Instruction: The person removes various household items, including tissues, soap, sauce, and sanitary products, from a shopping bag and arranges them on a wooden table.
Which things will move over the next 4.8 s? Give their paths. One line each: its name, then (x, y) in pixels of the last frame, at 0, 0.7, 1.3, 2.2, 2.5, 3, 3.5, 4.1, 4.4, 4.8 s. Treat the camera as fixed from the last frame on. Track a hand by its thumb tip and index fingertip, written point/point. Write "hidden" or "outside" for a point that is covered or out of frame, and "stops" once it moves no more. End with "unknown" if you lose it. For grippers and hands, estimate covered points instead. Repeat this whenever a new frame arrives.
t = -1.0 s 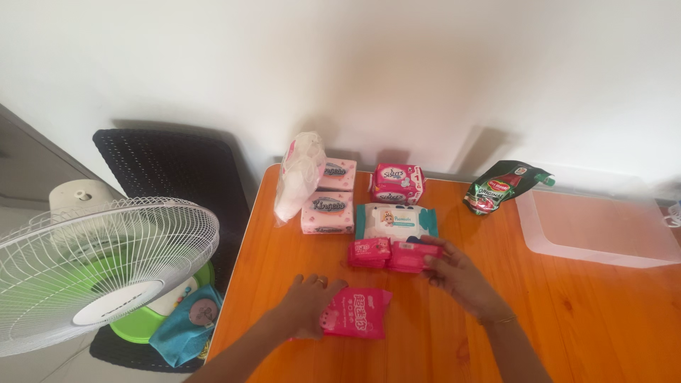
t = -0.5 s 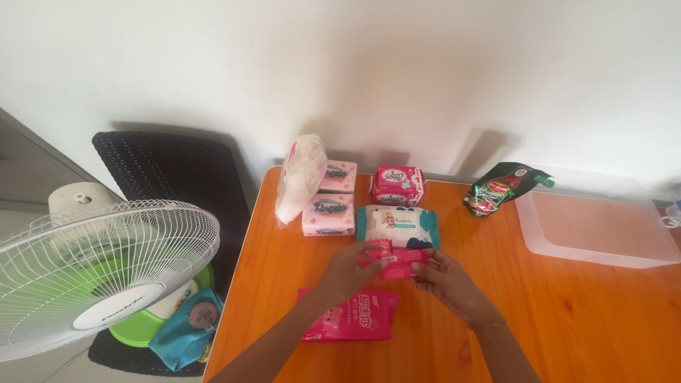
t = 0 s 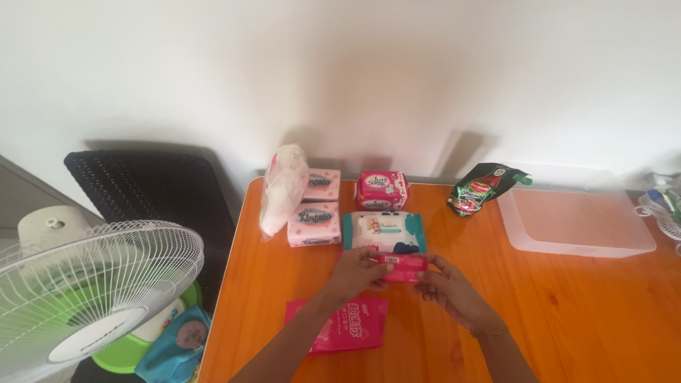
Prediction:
flat pink bear-print wipes bag: (336, 323) (336, 323) (336, 323) (336, 323) (336, 323) (336, 323) (334, 326) (354, 306) (403, 300) (479, 330)
small pink wipes pack: (401, 266) (409, 262) (426, 237) (405, 255) (400, 257) (398, 259) stops
left hand: (391, 266)/(386, 257) (396, 267)/(388, 244) (403, 240)/(398, 228) (388, 275)/(386, 248) (375, 277)/(362, 242) (352, 270)/(359, 247) (306, 292)/(278, 279) (302, 296)/(312, 291) (347, 283)/(359, 284) (407, 287)/(404, 276)
right hand: (424, 274)/(415, 260) (429, 270)/(425, 259) (433, 244)/(433, 228) (407, 261)/(419, 254) (410, 261)/(425, 255) (410, 259)/(413, 258) (373, 318)/(373, 329) (407, 298)/(406, 302) (448, 316)/(453, 303) (520, 336)/(499, 330)

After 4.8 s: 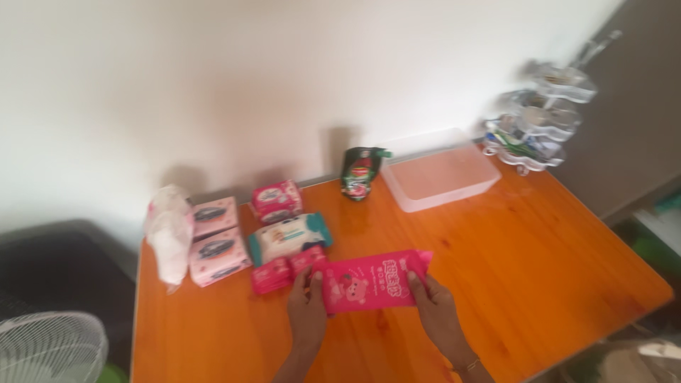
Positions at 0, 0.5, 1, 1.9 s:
flat pink bear-print wipes bag: (371, 282) (497, 300) (566, 302) (527, 222)
left hand: (315, 275)/(314, 267) (434, 274)/(433, 271) (493, 277)/(492, 281) (485, 198)/(481, 205)
right hand: (410, 275)/(399, 279) (541, 276)/(514, 289) (596, 278)/(566, 286) (525, 218)/(538, 221)

